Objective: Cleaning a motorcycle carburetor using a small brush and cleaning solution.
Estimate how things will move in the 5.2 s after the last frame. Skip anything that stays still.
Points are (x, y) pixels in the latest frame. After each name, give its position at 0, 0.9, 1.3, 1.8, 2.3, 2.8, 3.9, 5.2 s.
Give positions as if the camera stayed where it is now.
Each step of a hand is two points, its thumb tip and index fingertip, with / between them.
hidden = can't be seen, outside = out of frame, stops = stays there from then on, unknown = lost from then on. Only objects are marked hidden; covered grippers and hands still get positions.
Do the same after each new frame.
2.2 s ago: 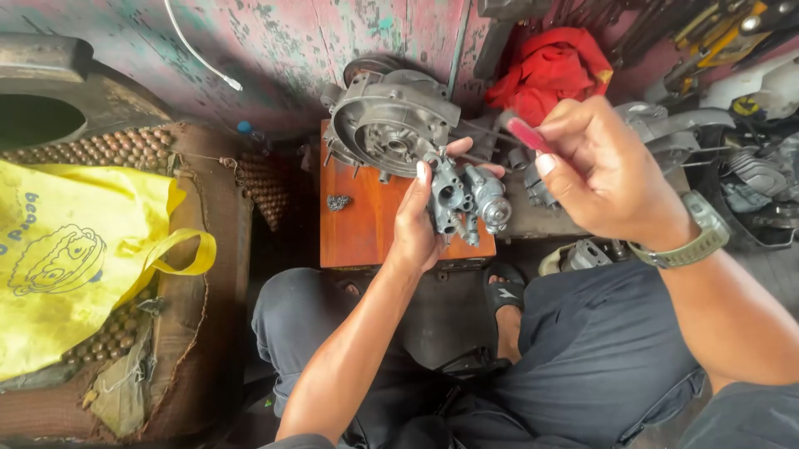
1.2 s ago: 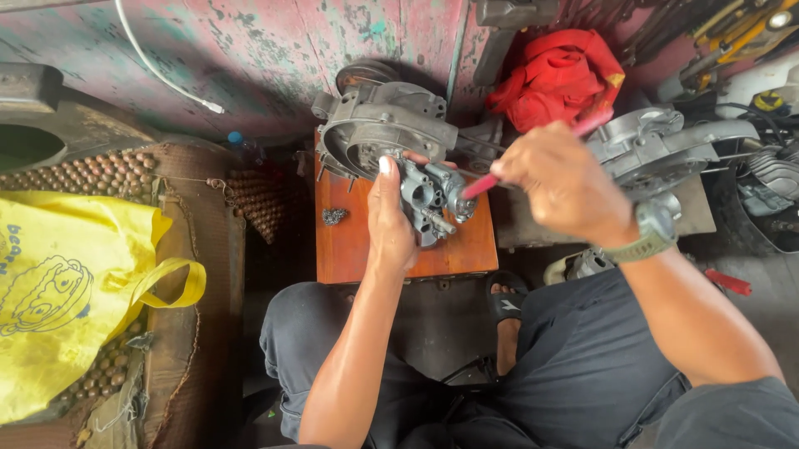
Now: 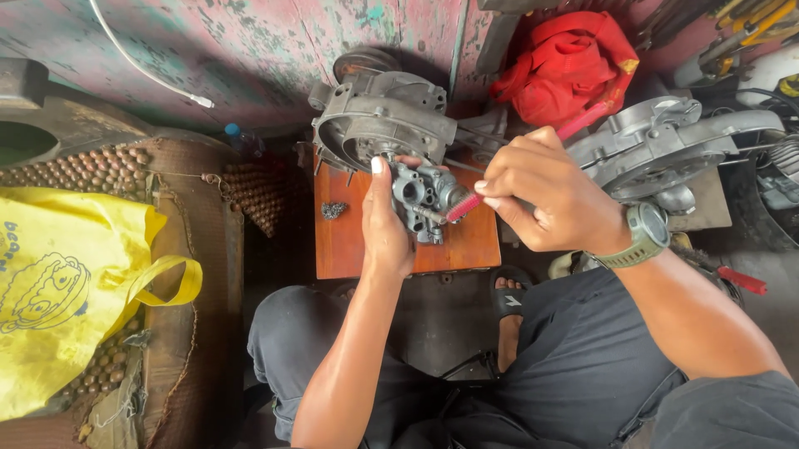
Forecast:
silver metal carburetor: (424, 197) (407, 190) (400, 191) (401, 193) (404, 195) (411, 199) (420, 202) (401, 194)
red toothbrush: (531, 162) (535, 141) (518, 156) (506, 157) (517, 153) (511, 162) (520, 173) (492, 193)
left hand: (374, 159)/(421, 161) (350, 161)/(397, 149) (343, 167)/(391, 149) (341, 177)/(385, 152) (342, 180)/(385, 151) (349, 181)/(397, 153) (378, 182)/(415, 159) (356, 192)/(386, 157)
right hand: (483, 191)/(493, 202) (494, 165)/(499, 171) (480, 178)/(489, 183) (474, 179)/(480, 186) (487, 180)/(499, 183) (478, 188)/(488, 191) (491, 196)/(484, 195) (509, 200)/(473, 190)

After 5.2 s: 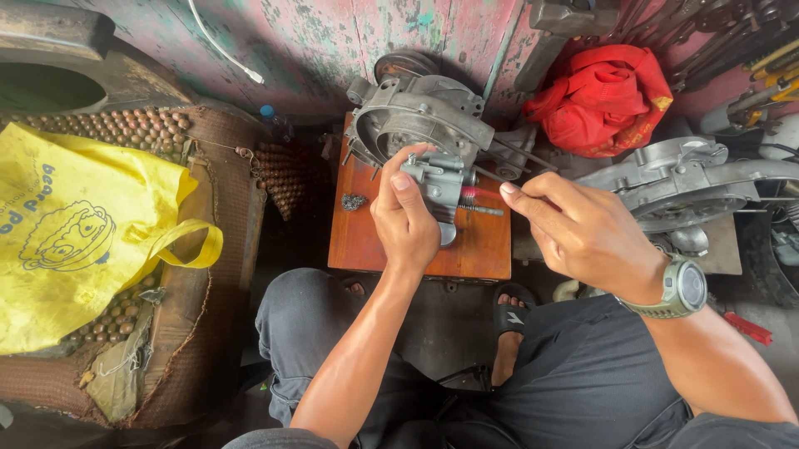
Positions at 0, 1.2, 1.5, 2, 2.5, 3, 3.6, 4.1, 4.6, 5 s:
silver metal carburetor: (439, 185) (440, 186) (442, 187) (443, 186) (451, 187) stops
red toothbrush: (524, 197) (528, 180) (524, 192) (531, 184) (569, 175) (587, 192) (586, 185) (586, 183) (584, 185) (583, 190)
left hand: (400, 176)/(428, 150) (377, 157)/(434, 144) (380, 158)/(437, 145) (390, 157)/(440, 146) (404, 156)/(448, 149) (413, 161)/(449, 153) (418, 168)/(444, 153) stops
right hand: (539, 205)/(507, 191) (558, 186)/(536, 168) (549, 186)/(517, 185) (553, 176)/(554, 177) (608, 175)/(620, 152) (567, 190)/(557, 192) (568, 181)/(561, 183) (568, 179)/(560, 181) (566, 186)/(556, 179) (565, 190)/(554, 184)

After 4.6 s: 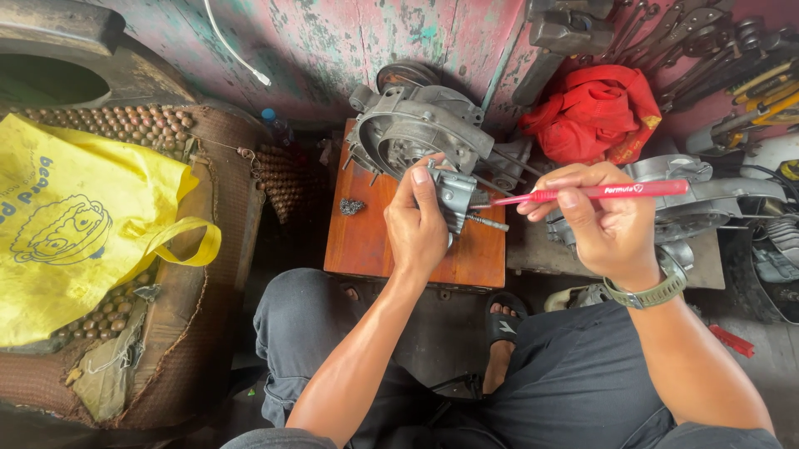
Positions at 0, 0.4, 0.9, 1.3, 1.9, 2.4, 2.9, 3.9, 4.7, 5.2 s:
silver metal carburetor: (454, 196) (455, 195) (453, 195) (455, 196) (459, 199) (460, 201) (462, 205) (472, 218) stops
red toothbrush: (582, 193) (580, 198) (580, 194) (582, 196) (587, 196) (586, 195) (641, 194) (589, 243) (634, 251) (586, 256)
left hand: (419, 173)/(445, 159) (420, 171)/(445, 160) (417, 170)/(442, 157) (420, 172)/(443, 159) (425, 174)/(450, 161) (429, 176)/(449, 161) (416, 160)/(469, 170) (437, 167)/(495, 177) (443, 168)/(499, 181) (435, 168)/(489, 173)
right hand: (565, 194)/(555, 187) (563, 198)/(552, 191) (563, 200)/(552, 188) (562, 199)/(552, 191) (563, 198)/(551, 193) (565, 191)/(549, 193) (631, 184)/(608, 181) (573, 238)/(570, 228) (637, 247)/(630, 232) (566, 254)/(567, 238)

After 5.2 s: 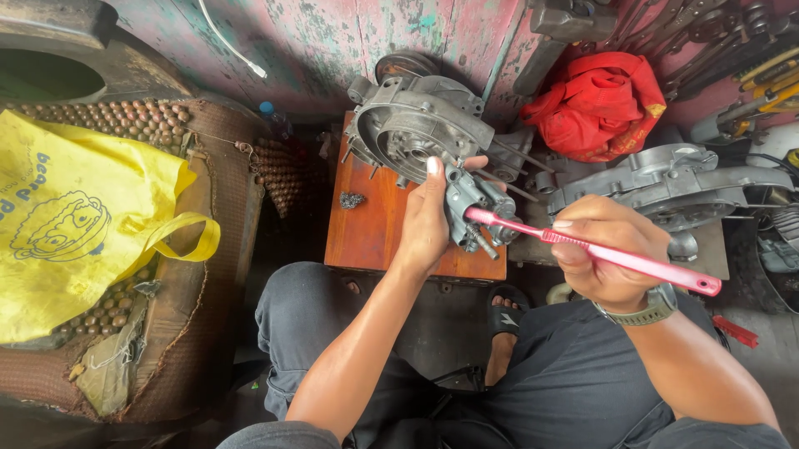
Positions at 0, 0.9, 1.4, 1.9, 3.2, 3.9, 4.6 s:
silver metal carburetor: (474, 207) (454, 198) (454, 198) (449, 198) (469, 174) (464, 178) (463, 184)
red toothbrush: (587, 247) (540, 229) (543, 229) (532, 235) (565, 227) (583, 208) (648, 175)
left hand: (434, 159)/(489, 164) (405, 150)/(453, 152) (405, 151)/(454, 153) (397, 149)/(447, 149) (425, 133)/(480, 120) (422, 132)/(467, 133) (413, 134)/(474, 137)
right hand: (567, 245)/(567, 228) (522, 229)/(518, 224) (524, 223)/(523, 221) (514, 233)/(511, 229) (535, 211)/(533, 213) (556, 213)/(549, 202) (632, 171)/(630, 158)

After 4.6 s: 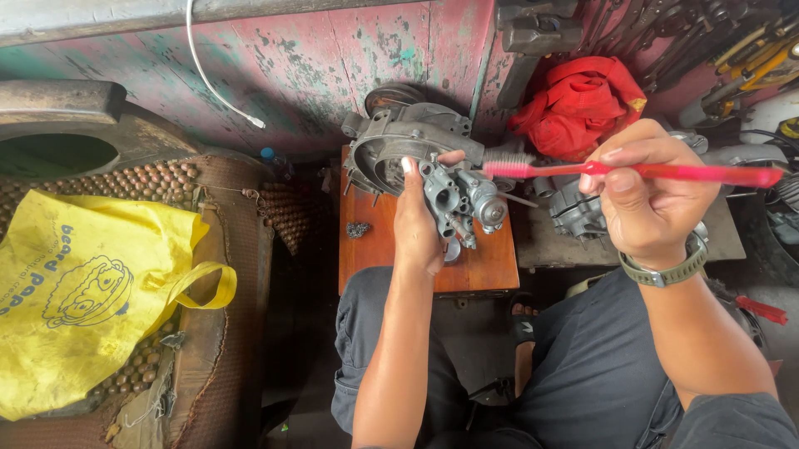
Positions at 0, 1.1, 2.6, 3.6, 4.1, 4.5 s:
silver metal carburetor: (459, 202) (461, 209) (456, 208) (455, 217) (454, 225) (467, 238)
red toothbrush: (630, 171) (563, 164) (562, 169) (580, 159) (592, 150) (596, 150)
left hand: (406, 162)/(463, 157) (409, 165)/(470, 157) (396, 177)/(460, 157) (391, 190)/(454, 165) (386, 205)/(459, 175) (406, 215)/(485, 190)
right hand: (615, 169)/(611, 158) (568, 156)/(547, 164) (565, 163)/(545, 171) (591, 146)/(569, 154) (604, 135)/(588, 143) (610, 136)/(589, 145)

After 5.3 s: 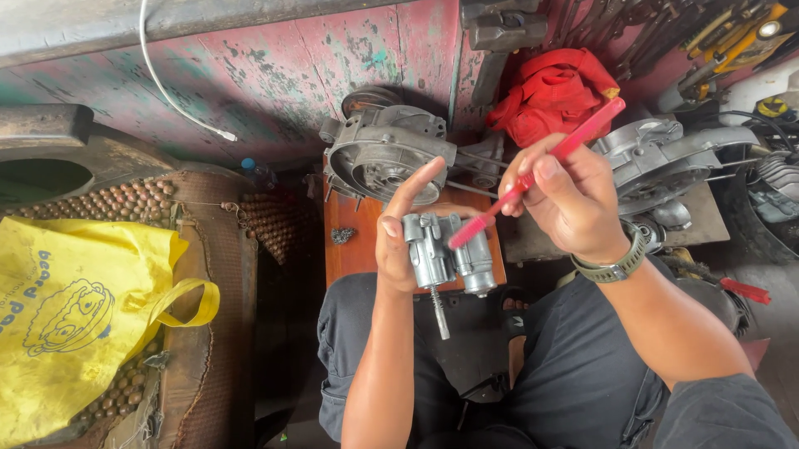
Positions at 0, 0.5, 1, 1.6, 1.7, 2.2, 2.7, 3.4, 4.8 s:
silver metal carburetor: (446, 253) (457, 261) (461, 263) (461, 264) (463, 263) (473, 244) (471, 242) (468, 237) (465, 219)
red toothbrush: (537, 172) (554, 141) (520, 173) (547, 159) (529, 170) (563, 146) (565, 161) (569, 161) (598, 114)
left hand: (380, 223)/(436, 161) (408, 216)/(447, 145) (418, 219)/(452, 149) (421, 220)/(451, 148) (424, 217)/(453, 146) (443, 192)/(445, 143) (442, 192)/(444, 148) (433, 185)/(443, 145) (411, 182)/(442, 150)
right hand: (542, 163)/(524, 171) (564, 130)/(543, 136) (522, 165)/(503, 175) (553, 143)/(535, 158) (530, 159)/(516, 174) (557, 143)/(540, 151) (550, 162)/(536, 171) (555, 163)/(536, 169) (610, 105)/(586, 109)

